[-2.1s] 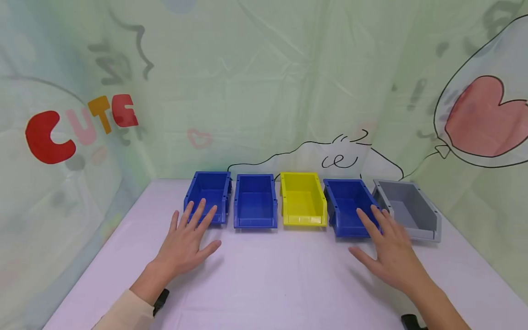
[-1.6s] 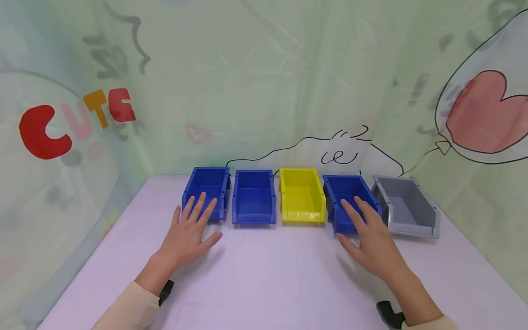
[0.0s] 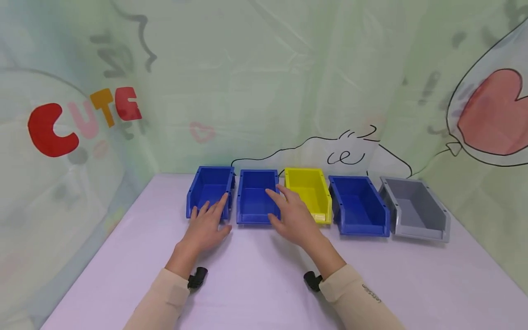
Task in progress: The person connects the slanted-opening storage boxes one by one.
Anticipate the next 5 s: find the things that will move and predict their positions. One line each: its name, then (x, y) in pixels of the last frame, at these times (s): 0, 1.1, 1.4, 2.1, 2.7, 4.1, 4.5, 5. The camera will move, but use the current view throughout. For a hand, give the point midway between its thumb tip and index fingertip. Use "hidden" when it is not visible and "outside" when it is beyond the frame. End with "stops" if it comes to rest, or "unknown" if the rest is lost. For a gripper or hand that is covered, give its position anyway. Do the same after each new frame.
blue storage box: (257, 196) (259, 194) (259, 191) (258, 181) (255, 178) stops
right hand: (280, 202) (267, 216) (266, 212) (264, 201) (262, 198) (260, 204) stops

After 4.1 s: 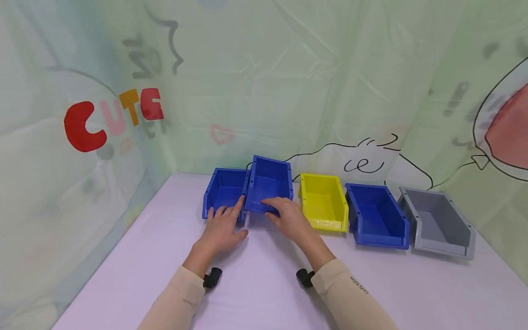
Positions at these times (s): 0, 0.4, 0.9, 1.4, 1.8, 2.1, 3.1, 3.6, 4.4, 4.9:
right hand: (275, 208) (275, 208) (275, 207) (275, 206) (274, 208) (274, 208) (273, 207) (273, 208) (256, 189) (257, 197)

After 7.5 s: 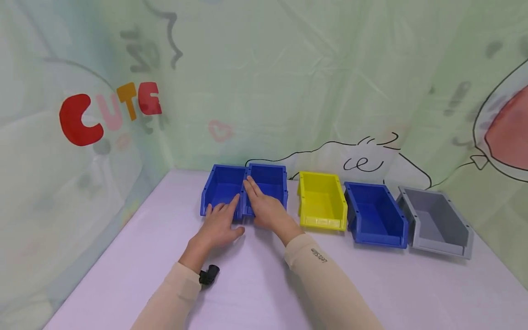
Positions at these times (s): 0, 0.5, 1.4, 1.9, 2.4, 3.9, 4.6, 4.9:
right hand: (262, 200) (263, 202) (258, 205) (269, 203) (299, 199) (319, 212) (319, 214) (317, 208)

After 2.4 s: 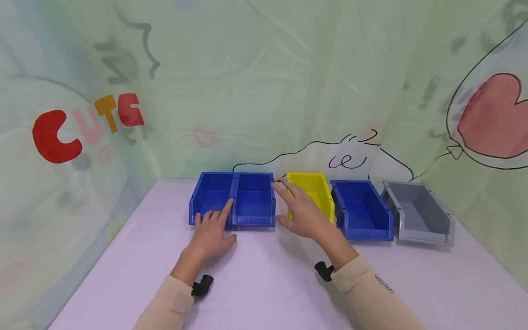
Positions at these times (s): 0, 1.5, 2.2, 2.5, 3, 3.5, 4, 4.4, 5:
yellow storage box: (311, 199) (310, 200) (309, 201) (307, 195) (304, 188) (301, 188) stops
right hand: (287, 200) (308, 212) (307, 213) (305, 208) (300, 201) (298, 201) (297, 202) stops

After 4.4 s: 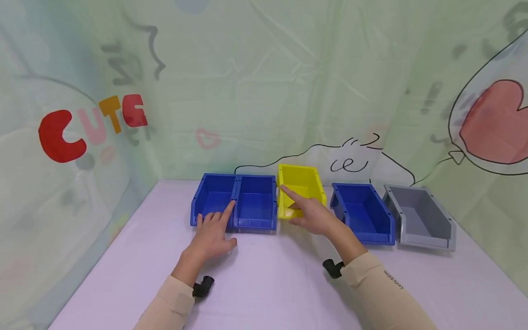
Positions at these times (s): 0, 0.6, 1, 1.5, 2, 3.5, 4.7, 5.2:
yellow storage box: (301, 192) (300, 193) (299, 195) (299, 200) (298, 203) stops
right hand: (298, 204) (295, 205) (295, 208) (295, 211) (295, 214) (313, 208) (346, 214) (349, 224)

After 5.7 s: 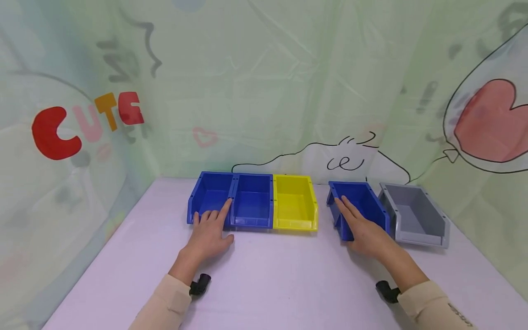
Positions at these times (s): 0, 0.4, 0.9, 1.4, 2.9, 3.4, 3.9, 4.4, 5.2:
blue storage box: (359, 210) (359, 210) (358, 208) (357, 208) (346, 193) (343, 192) stops
right hand: (351, 221) (353, 222) (351, 221) (353, 219) (343, 202) (340, 201) stops

